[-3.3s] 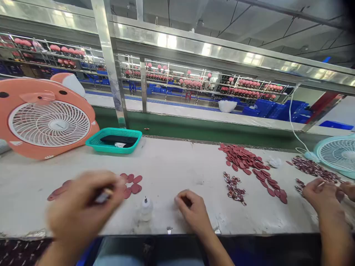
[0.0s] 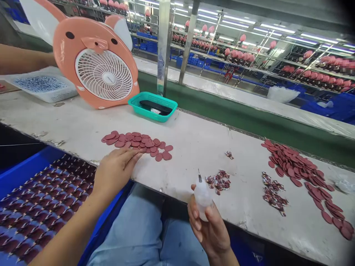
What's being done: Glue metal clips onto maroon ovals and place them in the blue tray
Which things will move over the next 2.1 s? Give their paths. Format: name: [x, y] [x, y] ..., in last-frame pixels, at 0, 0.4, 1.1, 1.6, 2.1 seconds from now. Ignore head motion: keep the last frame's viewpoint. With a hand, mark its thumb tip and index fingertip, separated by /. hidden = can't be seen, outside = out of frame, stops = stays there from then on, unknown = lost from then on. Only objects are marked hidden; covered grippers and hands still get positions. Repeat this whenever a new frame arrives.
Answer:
translucent glue bottle: [203, 197] [173, 182] [197, 205] [218, 252] [209, 250]
maroon oval: hidden [158, 194] [135, 230] [136, 231] [138, 228]
left hand: [141, 154]/[143, 153] [156, 193]/[160, 199] [129, 230]/[146, 217] [135, 229]/[139, 214] [138, 227]/[141, 211]
right hand: [205, 204]/[192, 194] [160, 188]/[167, 179] [185, 214]/[188, 195] outside/[192, 226] [196, 252]/[187, 220]

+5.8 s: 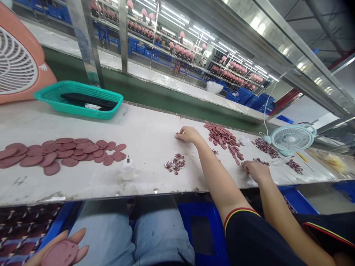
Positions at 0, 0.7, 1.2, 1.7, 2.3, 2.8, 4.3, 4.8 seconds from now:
maroon oval: hidden hidden [93, 260] [96, 265] [98, 263] [99, 261] [90, 265] outside
metal clip: [178, 134] [176, 135] [112, 231] outside outside outside outside outside
right hand: [177, 135]/[180, 135] [175, 134]/[178, 135] [127, 231]/[115, 224] outside/[83, 262] outside outside outside outside

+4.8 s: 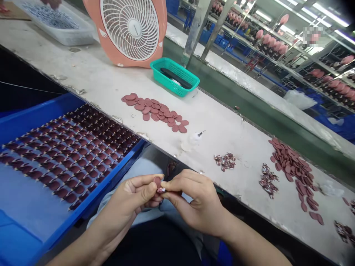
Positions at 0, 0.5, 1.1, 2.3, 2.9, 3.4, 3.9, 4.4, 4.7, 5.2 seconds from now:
translucent glue bottle: [192, 140] [192, 140] [192, 140] [192, 140] [192, 140] [189, 143] [188, 153] [175, 161] [176, 161] [174, 172]
maroon oval: [157, 184] [153, 184] [146, 184] outside outside outside stops
maroon oval: hidden hidden hidden hidden hidden hidden [150, 144] [154, 162] [153, 168] [126, 171]
metal clip: [161, 190] [154, 187] [147, 181] outside outside hidden hidden hidden outside outside
left hand: [160, 182]/[163, 180] [157, 182]/[160, 179] [144, 179]/[147, 182] outside outside [132, 132]/[132, 115] [148, 143]/[148, 140] [155, 164]/[156, 163] [153, 177]/[152, 161] [131, 171]/[134, 166]
right hand: [166, 194]/[160, 193] [159, 194]/[155, 187] [151, 186]/[144, 177] [138, 182]/[133, 183] [148, 179]/[143, 180] [182, 153]/[200, 140] [176, 153]/[181, 149] [158, 161]/[168, 155] [158, 162]/[166, 157] [172, 173]/[176, 164]

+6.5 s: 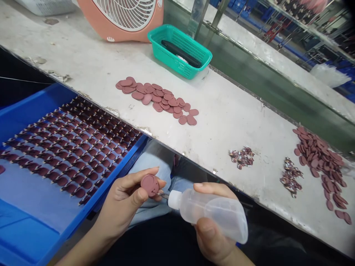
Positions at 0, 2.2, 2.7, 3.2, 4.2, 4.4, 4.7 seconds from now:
translucent glue bottle: [211, 212] [214, 138] stops
maroon oval: [149, 185] hidden hidden hidden [163, 190] stops
metal clip: hidden hidden hidden [225, 165] [172, 188] [171, 190] [170, 193]
right hand: [201, 228]/[197, 188] [201, 144]/[211, 129] [241, 153]/[226, 149] [230, 164]/[218, 155] [174, 195]/[172, 187] [172, 196]/[169, 189] [173, 200]/[169, 193]

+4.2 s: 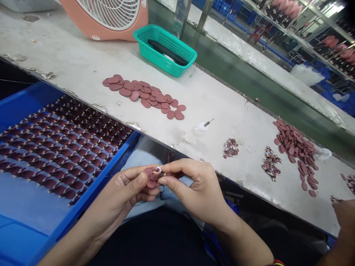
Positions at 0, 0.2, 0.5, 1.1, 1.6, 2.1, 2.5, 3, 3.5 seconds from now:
maroon oval: [150, 177] [150, 178] [149, 179] [146, 185] [147, 185] [146, 186] [141, 187] [134, 182] [135, 180]
metal clip: [157, 174] [156, 175] [155, 178] [151, 190] [151, 192] [149, 192] [144, 193] [137, 179] [138, 176]
left hand: [151, 172]/[158, 178] [150, 173]/[158, 171] [149, 174]/[159, 173] [148, 182]/[158, 181] [148, 183]/[158, 181] [148, 182]/[158, 181] [143, 186]/[147, 195] [130, 175]/[140, 181] [128, 170]/[144, 177]
right hand: [159, 179]/[156, 172] [157, 180]/[154, 174] [158, 184]/[155, 178] [156, 194]/[152, 191] [157, 195]/[150, 193] [155, 195]/[149, 195] [149, 200]/[143, 195] [146, 183]/[138, 174] [141, 183]/[134, 174]

